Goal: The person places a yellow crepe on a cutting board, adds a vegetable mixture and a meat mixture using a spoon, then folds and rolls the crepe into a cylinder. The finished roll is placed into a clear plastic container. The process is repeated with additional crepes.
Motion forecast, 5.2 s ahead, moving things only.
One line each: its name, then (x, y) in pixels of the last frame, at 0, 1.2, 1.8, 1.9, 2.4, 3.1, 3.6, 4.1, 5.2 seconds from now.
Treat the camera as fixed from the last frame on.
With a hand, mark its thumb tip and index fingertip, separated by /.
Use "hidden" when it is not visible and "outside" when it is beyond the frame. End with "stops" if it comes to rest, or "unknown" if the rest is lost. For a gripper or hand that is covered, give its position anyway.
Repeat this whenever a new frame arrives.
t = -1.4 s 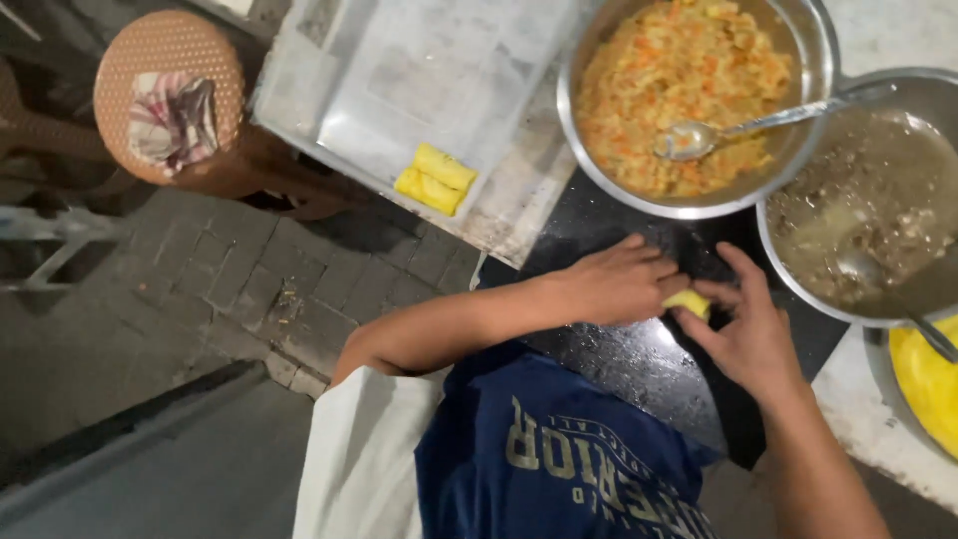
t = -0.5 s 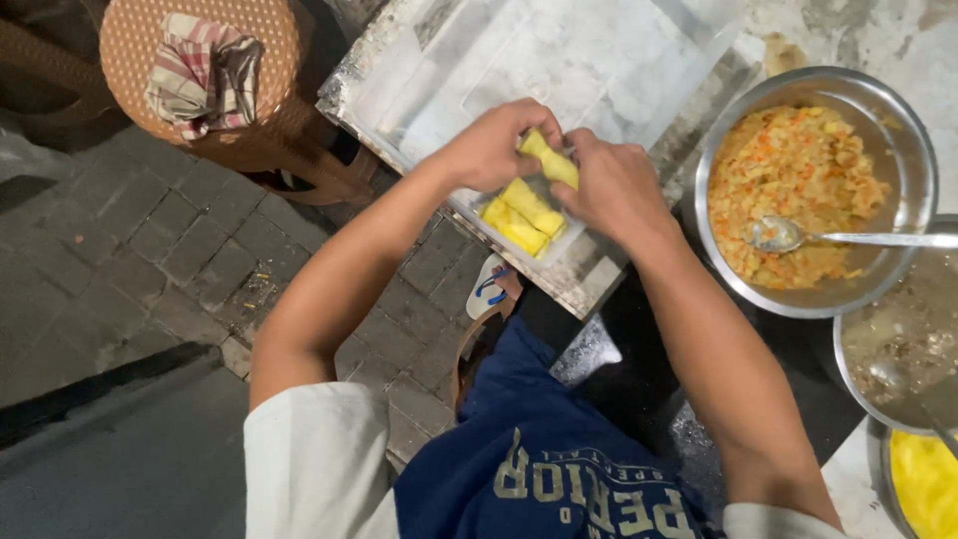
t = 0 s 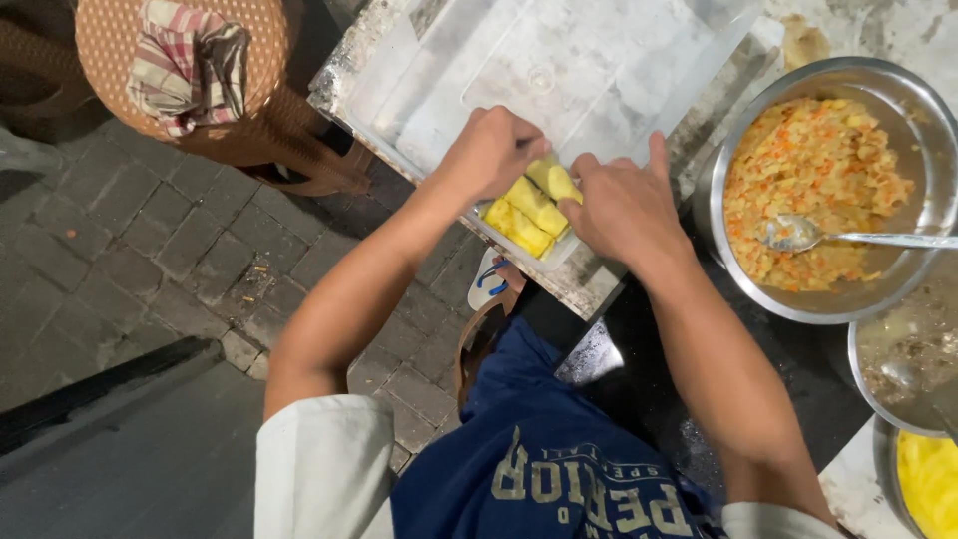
rolled yellow crepe: (555, 180) (580, 204) stops
left hand: (544, 152)/(544, 152) (513, 181)/(528, 172) outside outside outside outside outside outside outside
right hand: (572, 207)/(580, 182) outside outside outside outside outside outside outside outside

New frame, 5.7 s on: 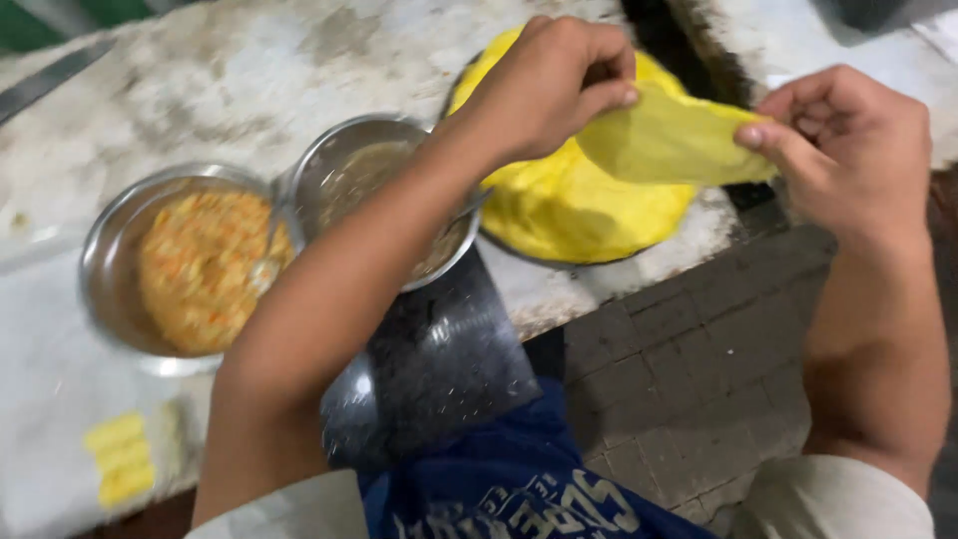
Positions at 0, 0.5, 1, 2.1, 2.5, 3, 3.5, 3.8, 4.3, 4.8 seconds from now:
flat yellow crepe: (674, 139) (368, 367) (356, 368) (381, 361) stops
metal vegetable spoon: (271, 237) (271, 237) (271, 237) (271, 237) (271, 246) (246, 264) (249, 286) (248, 300) (266, 298) (412, 376)
left hand: (636, 93)/(622, 92) (313, 356)/(318, 357) (320, 433)/(322, 427) (304, 428)/(298, 413) (200, 395)/(181, 380) (199, 360)/(163, 359) (197, 355)/(165, 357) (195, 355)/(164, 357) (192, 359)/(165, 358) (309, 407)/(303, 395)
right hand: (736, 126)/(768, 113) (440, 319)/(441, 301) (403, 419)/(401, 416) (342, 202)/(335, 193) (272, 227)/(279, 219) (263, 263)/(270, 262) (255, 279)/(257, 286) (244, 293)/(252, 299) (255, 292)/(255, 301) (415, 378)/(405, 374)

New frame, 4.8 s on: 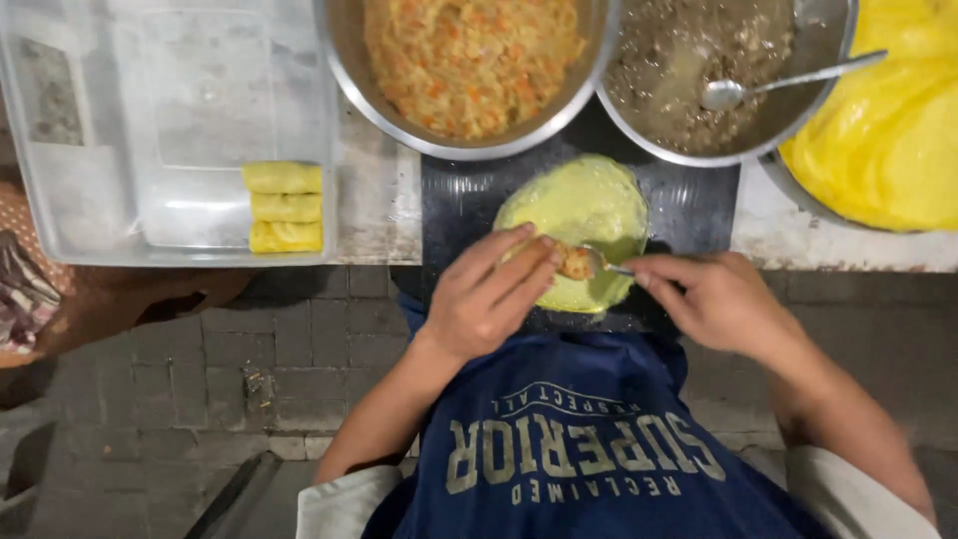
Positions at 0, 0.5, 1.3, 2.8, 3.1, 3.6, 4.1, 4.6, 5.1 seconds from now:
metal vegetable spoon: (615, 269) (619, 289) (647, 256) (531, 103) stops
left hand: (557, 272)/(559, 257) (597, 301)/(605, 277) (587, 291)/(586, 273) (571, 280)/(553, 274) (582, 301)/(573, 267) (566, 280)/(572, 270) (576, 289)/(579, 273) (556, 282)/(563, 276) (576, 288)/(580, 269)
right hand: (645, 280)/(627, 269) (646, 309)/(632, 299) (683, 284)/(673, 272) (567, 290)/(564, 273) (579, 298)/(586, 262) (585, 295)/(593, 269) (585, 288)/(581, 271) (610, 281)/(603, 272) (688, 235)/(688, 227)

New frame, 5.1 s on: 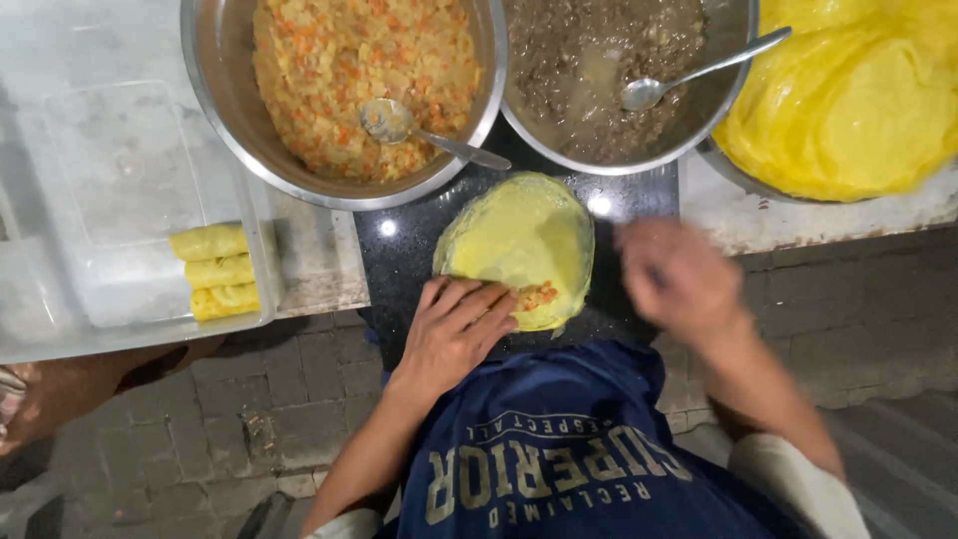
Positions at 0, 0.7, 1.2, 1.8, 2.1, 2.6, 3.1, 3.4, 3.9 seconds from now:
metal meat spoon: (704, 70) (710, 32) (688, 63) (677, 118) (674, 138) (679, 142) (548, 274) (540, 283) (570, 282)
left hand: (518, 315)/(518, 297) (500, 320)/(501, 287) (492, 311)/(495, 292) (496, 312)/(494, 290) (497, 312)/(495, 291) (499, 314)/(495, 292) (485, 310)/(494, 290) (510, 307)/(515, 293) (516, 317)/(514, 304)
right hand: (622, 247)/(620, 239) (777, 29)/(756, 32) (742, 72)/(721, 72) (702, 108)/(685, 111) (698, 137)/(681, 130) (705, 139)/(686, 142) (571, 280)/(555, 278) (568, 292)/(549, 282) (603, 299)/(589, 289)

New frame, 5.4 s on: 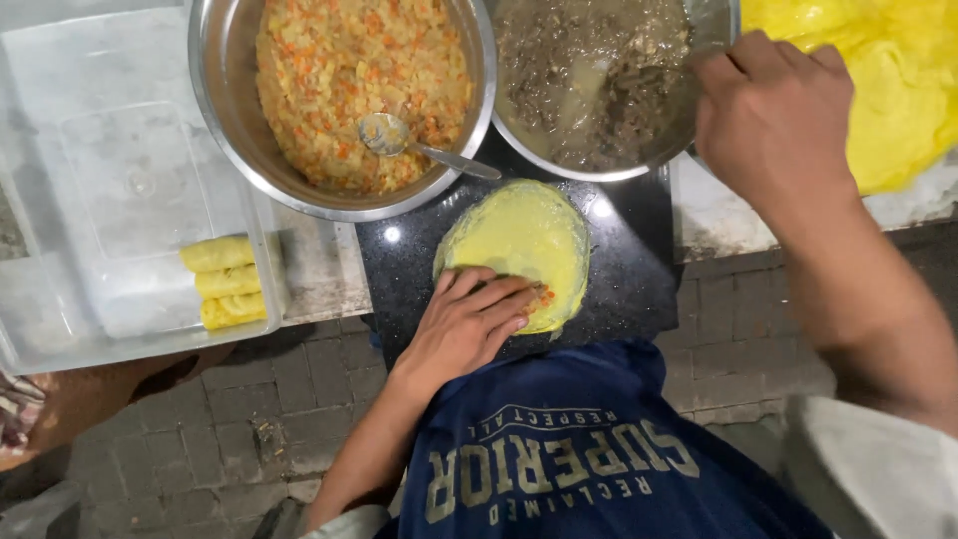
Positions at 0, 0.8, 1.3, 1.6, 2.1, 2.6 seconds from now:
metal meat spoon: (681, 72) (660, 103) (666, 124) (601, 237) (562, 293) (563, 290)
left hand: (525, 316)/(536, 288) (511, 312)/(511, 293) (495, 304)/(496, 285) (481, 294)/(482, 275) (525, 312)/(529, 293) (540, 317)/(543, 287)
right hand: (736, 98)/(718, 95) (683, 102)/(665, 102) (707, 111)/(686, 111) (635, 235)/(617, 231) (593, 312)/(574, 299) (593, 305)/(578, 294)

